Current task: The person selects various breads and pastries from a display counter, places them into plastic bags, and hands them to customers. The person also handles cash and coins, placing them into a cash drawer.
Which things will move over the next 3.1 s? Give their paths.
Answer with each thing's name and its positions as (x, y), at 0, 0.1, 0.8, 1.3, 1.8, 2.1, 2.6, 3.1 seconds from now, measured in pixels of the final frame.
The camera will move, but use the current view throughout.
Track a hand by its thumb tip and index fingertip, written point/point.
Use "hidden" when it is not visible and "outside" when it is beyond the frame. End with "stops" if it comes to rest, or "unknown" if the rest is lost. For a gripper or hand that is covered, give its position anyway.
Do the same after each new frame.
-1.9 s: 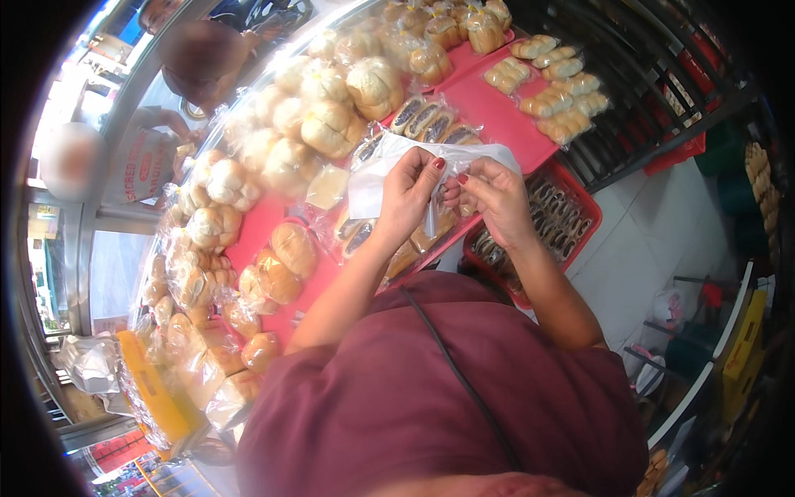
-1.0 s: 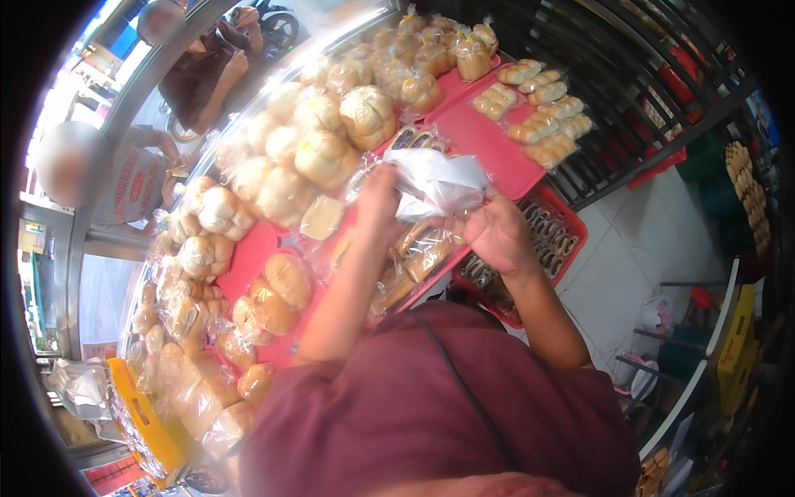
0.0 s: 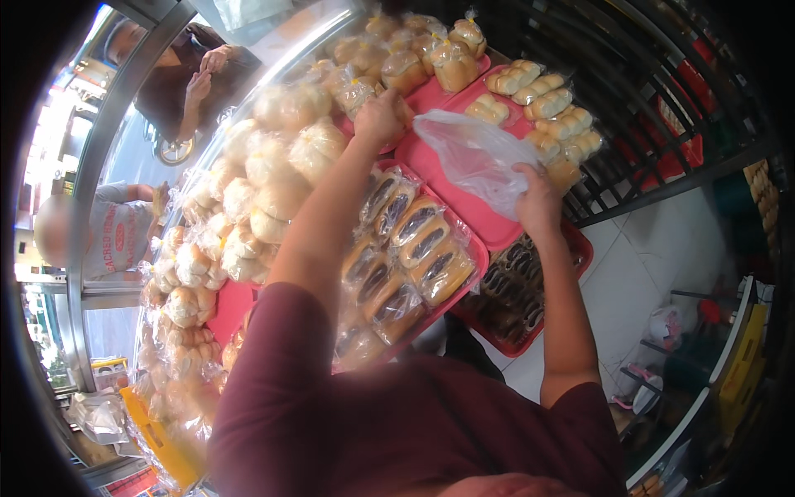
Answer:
white plastic bag: (478, 158) (463, 164) (502, 158) (492, 171) (473, 153) (490, 169) (504, 172) (512, 207)
wrapped bread bun with yellow tie: (400, 116) (396, 112) (478, 160) (472, 166) (471, 160) (472, 163) (481, 168) (487, 189)
wrapped bread bun with yellow tie: (455, 66) (455, 66) (455, 66) (470, 73) (498, 178) (509, 178) (513, 180) (513, 199)
wrapped bread bun with yellow tie: (358, 96) (358, 96) (358, 96) (358, 96) (358, 96) (370, 105) (426, 94) (531, 180)
left hand: (402, 124)/(394, 94) (397, 113)/(386, 88) (455, 90)/(446, 85) (463, 82)/(463, 66) (511, 204)/(510, 186) (385, 87)/(365, 67) (413, 109)/(385, 84) (515, 179)/(540, 160)
right hand: (529, 193)/(519, 168) (516, 194)/(506, 168) (539, 184)/(534, 140) (524, 187)/(523, 150) (530, 191)/(524, 135) (548, 185)/(544, 133) (555, 187)/(555, 130) (560, 203)/(551, 145)

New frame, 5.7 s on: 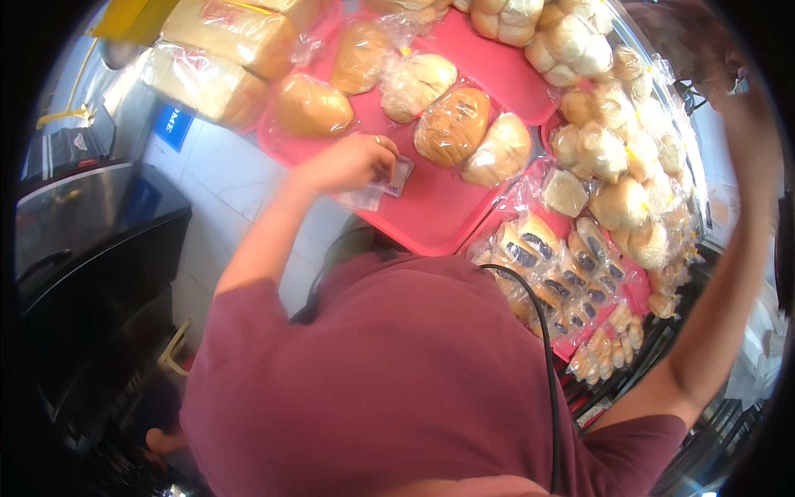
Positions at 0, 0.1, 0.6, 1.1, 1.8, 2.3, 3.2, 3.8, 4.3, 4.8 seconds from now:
purple banknotes: (383, 184) (374, 194) (487, 194) (466, 395) (470, 471) (522, 482) (560, 476) (576, 473) (594, 459) (595, 459)
left hand: (366, 177)/(382, 178) (368, 179)/(381, 181) (482, 165)/(494, 165) (485, 388)/(484, 393) (502, 463)/(504, 465) (528, 478)/(533, 482) (566, 471)/(567, 471) (578, 473)/(578, 475) (598, 458)/(599, 457) (598, 458)/(599, 457)

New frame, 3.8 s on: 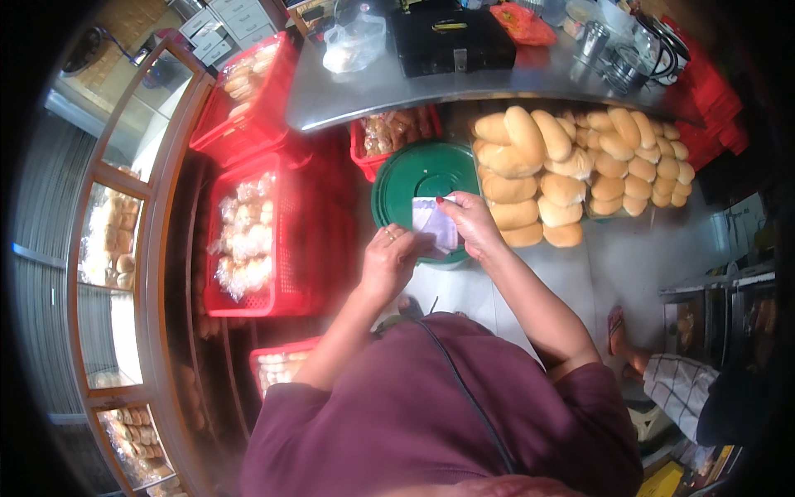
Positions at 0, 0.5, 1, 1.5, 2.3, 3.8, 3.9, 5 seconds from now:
purple banknotes: (435, 224) (380, 110) (377, 109) (377, 103) (426, 33) hidden hidden hidden
black cash box with hinged lid: (453, 40) (443, 37) (426, 21) (437, 35) (449, 44) stops
left hand: (420, 245)/(425, 236) (368, 100)/(365, 100) (369, 100)/(366, 102) (363, 98)/(364, 96) (421, 21)/(423, 22) (435, 20)/(438, 13) (426, 19)/(427, 13) (394, 25)/(386, 20)
right hand: (439, 199)/(436, 205) (467, 79)/(481, 76) (474, 37)/(479, 30) outside (511, 67)/(527, 60) stops

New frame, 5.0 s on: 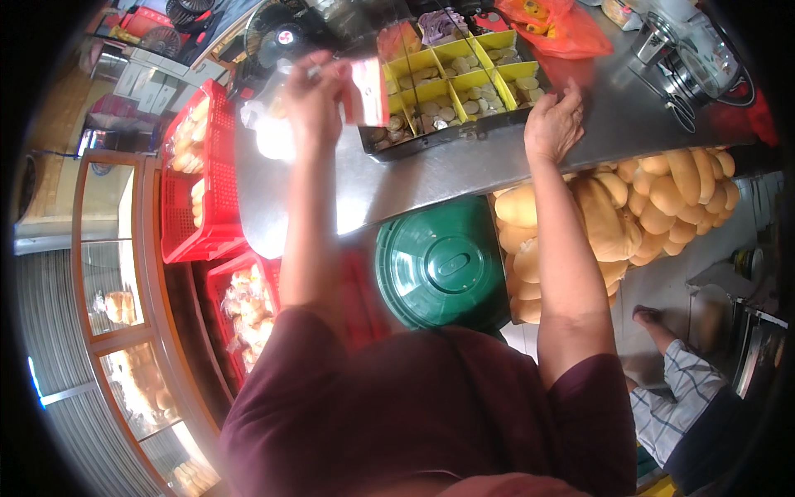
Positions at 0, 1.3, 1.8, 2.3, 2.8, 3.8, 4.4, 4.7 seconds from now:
pink banknote: (365, 91) (547, 123) (548, 125) (558, 132) (561, 109) outside outside outside
left hand: (338, 65)/(324, 58) (380, 83)/(381, 76) (385, 84)/(386, 80) (373, 85)/(376, 68) (424, 237)/(432, 261) outside outside outside
right hand: (551, 93)/(572, 81) (564, 106)/(562, 121) (564, 108)/(564, 124) (573, 112)/(573, 128) (579, 96)/(581, 109) outside outside outside

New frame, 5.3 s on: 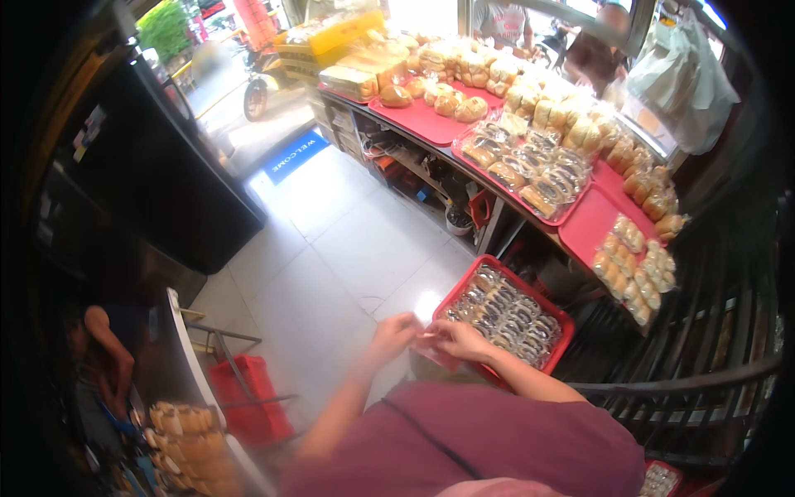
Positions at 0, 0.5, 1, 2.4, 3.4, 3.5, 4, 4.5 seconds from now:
pink banknote: (434, 349) (429, 151) (460, 137) (576, 16) hidden hidden hidden hidden
left hand: (412, 329)/(417, 330) (420, 167)/(431, 154) (411, 130)/(417, 122) (430, 153)/(444, 148) (434, 147)/(445, 142) stops
right hand: (435, 344)/(431, 332) (431, 171)/(425, 162) (457, 138)/(461, 131) (586, 12)/(591, 13) (523, 48)/(521, 44) (500, 70)/(498, 65) (441, 142)/(443, 147) (444, 139)/(446, 143)

